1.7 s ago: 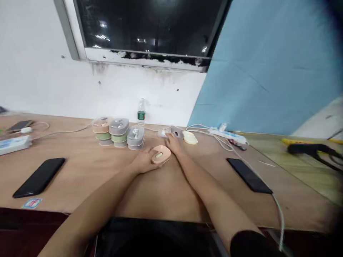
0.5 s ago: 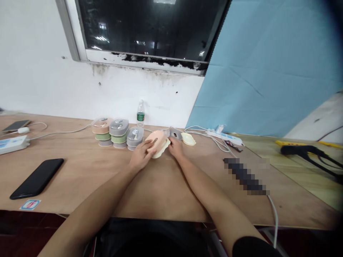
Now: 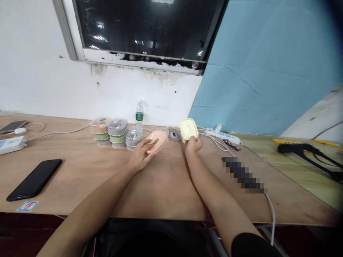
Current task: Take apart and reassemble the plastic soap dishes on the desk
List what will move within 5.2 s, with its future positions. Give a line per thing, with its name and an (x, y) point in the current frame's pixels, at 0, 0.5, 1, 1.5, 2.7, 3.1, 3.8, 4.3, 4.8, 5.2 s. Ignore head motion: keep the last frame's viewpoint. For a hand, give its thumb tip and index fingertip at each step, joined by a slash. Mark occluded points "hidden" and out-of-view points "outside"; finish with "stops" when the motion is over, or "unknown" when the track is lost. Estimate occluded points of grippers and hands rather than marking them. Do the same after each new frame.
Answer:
peach soap dish body: (156, 141) (157, 143) (157, 144) (157, 144) (155, 128) (180, 130) (175, 132) stops
cream soap dish base: (189, 129) (191, 132) (187, 136) (186, 136) (189, 137) stops
left hand: (155, 153)/(155, 145) (156, 154)/(156, 146) (156, 155)/(156, 147) (156, 155)/(156, 147) (150, 148)/(150, 139) (140, 144)/(138, 134) stops
right hand: (191, 138)/(189, 137) (195, 140)/(201, 139) (192, 137)/(197, 139) (191, 139)/(192, 138) (159, 144)/(156, 141) (182, 138)/(179, 133) (176, 138)/(175, 133) stops

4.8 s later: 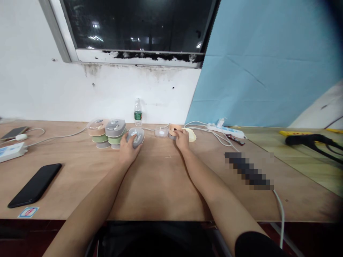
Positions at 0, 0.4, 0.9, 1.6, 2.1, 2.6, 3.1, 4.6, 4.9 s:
gray soap dish body: (136, 136) (136, 137) (141, 137) (152, 145) (151, 149) (149, 153) (151, 153) (146, 140) (144, 136)
clear soap dish lid: (136, 133) (136, 134) (141, 133) (152, 141) (151, 146) (146, 134) (160, 123) (161, 130) (161, 130)
cream soap dish base: hidden hidden hidden (155, 152) (153, 159) (149, 162) (153, 160) (151, 156) (151, 156)
left hand: (140, 145)/(136, 135) (140, 145)/(137, 135) (145, 146)/(141, 135) (151, 150)/(148, 140) (150, 148)/(147, 139) (143, 140)/(143, 135) (155, 153)/(154, 146) (144, 145)/(144, 137) (140, 146)/(135, 132)
right hand: (178, 135)/(174, 131) (178, 136)/(173, 132) (175, 135)/(172, 130) (164, 143)/(159, 134) (162, 145)/(156, 138) (150, 148)/(149, 140) (161, 135)/(157, 132) (153, 143)/(152, 135) (145, 155)/(142, 152)

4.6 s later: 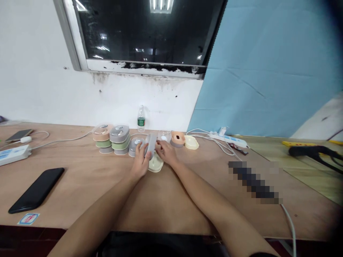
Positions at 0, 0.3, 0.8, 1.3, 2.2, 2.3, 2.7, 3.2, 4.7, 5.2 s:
gray soap dish body: (150, 146) (149, 143) (183, 128) (178, 134) stops
cream soap dish base: (155, 163) (155, 163) (158, 160) (157, 160) (153, 143) (152, 141) (195, 130) (193, 138) stops
gray soap dish body: (135, 148) (135, 148) (135, 148) (135, 148) (135, 148) (135, 148) (138, 147) (142, 149) (149, 150) (145, 152)
clear soap dish lid: (136, 143) (136, 143) (136, 143) (136, 143) (136, 143) (136, 143) (138, 142) (142, 144) (152, 136) (164, 136)
left hand: (148, 151)/(148, 144) (144, 152)/(139, 138) (161, 170)/(159, 158) (160, 171)/(157, 158) (151, 154)/(150, 142) (155, 157)/(154, 144) (150, 154)/(147, 145) (150, 157)/(148, 150) (153, 155)/(149, 140) (152, 162)/(150, 154)
right hand: (156, 150)/(156, 142) (148, 162)/(145, 158) (184, 139)/(180, 133) (182, 140)/(178, 135) (151, 161)/(149, 157) (154, 157)/(151, 156) (194, 141)/(192, 139) (197, 143)/(194, 141) (156, 143)/(152, 139) (165, 140)/(161, 137)

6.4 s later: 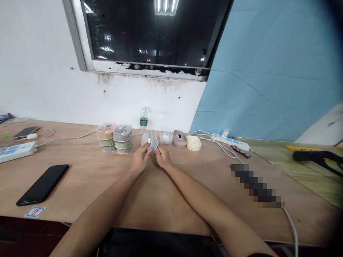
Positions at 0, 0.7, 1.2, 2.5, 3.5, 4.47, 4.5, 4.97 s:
gray soap dish body: (148, 141) (145, 137) (156, 144) (161, 132) (181, 135) stops
cream soap dish base: (156, 141) (157, 138) (203, 133) (196, 140) stops
gray soap dish body: (123, 133) (123, 133) (123, 133) (123, 133) (123, 134) (155, 153) (153, 152) (150, 149)
clear soap dish lid: (123, 130) (123, 130) (123, 130) (123, 130) (123, 130) (155, 149) (153, 148) (150, 145)
cream soap dish base: hidden hidden hidden hidden hidden (159, 160) (158, 159) (150, 162)
left hand: (151, 150)/(151, 143) (145, 146)/(146, 140) (155, 153)/(157, 147) (154, 154)/(155, 146) (129, 141)/(121, 131) (155, 157)/(150, 148) (153, 156)/(148, 147) (148, 150)/(142, 144)
right hand: (156, 149)/(154, 153) (163, 144)/(160, 145) (205, 140)/(202, 140) (168, 148)/(163, 145) (182, 142)/(181, 137) (170, 148)/(165, 147) (170, 148)/(165, 147) (166, 151)/(162, 147)

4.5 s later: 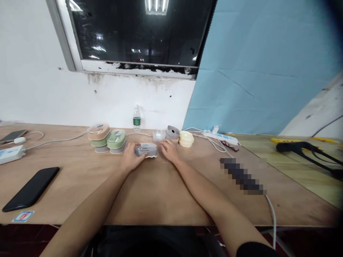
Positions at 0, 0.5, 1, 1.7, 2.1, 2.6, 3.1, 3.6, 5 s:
gray soap dish body: (146, 150) (142, 147) (137, 142) (138, 141) (141, 145) (142, 146) (142, 147) (143, 147) (148, 147)
clear soap dish lid: (146, 146) (142, 144) (137, 138) (138, 137) (141, 142) (142, 142) (142, 143) (143, 144) (133, 139)
cream soap dish base: (151, 157) (143, 160) (141, 157) (173, 130) (197, 138) (189, 135) (187, 135) stops
left hand: (146, 153)/(141, 145) (141, 148)/(135, 143) (134, 144)/(127, 139) (136, 145)/(130, 138) (140, 147)/(134, 139) (141, 148)/(135, 140) (141, 148)/(136, 140) (141, 149)/(136, 141) (130, 140)/(131, 144)
right hand: (162, 146)/(158, 144) (158, 148)/(154, 145) (147, 163)/(147, 158) (173, 138)/(172, 138) (204, 139)/(198, 139) (195, 137)/(196, 141) (191, 138)/(192, 135) (189, 138)/(191, 134) (158, 142)/(158, 147)

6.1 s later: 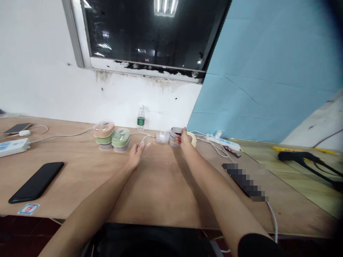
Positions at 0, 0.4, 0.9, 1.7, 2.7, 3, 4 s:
clear soap dish lid: (144, 144) (146, 147) (143, 143) (161, 135) (163, 133) (163, 133) hidden
green soap dish body: (121, 138) (121, 138) (121, 138) (121, 137) (147, 151) (143, 155) (147, 154)
clear soap dish lid: (121, 134) (121, 134) (121, 134) (121, 133) (147, 147) (151, 144) (162, 134)
right hand: (184, 127)/(181, 133) (179, 135)/(178, 140) (145, 155)/(141, 152) (163, 141)/(161, 135) (156, 144)/(153, 144) (148, 149)/(149, 141) (166, 139)/(164, 134)

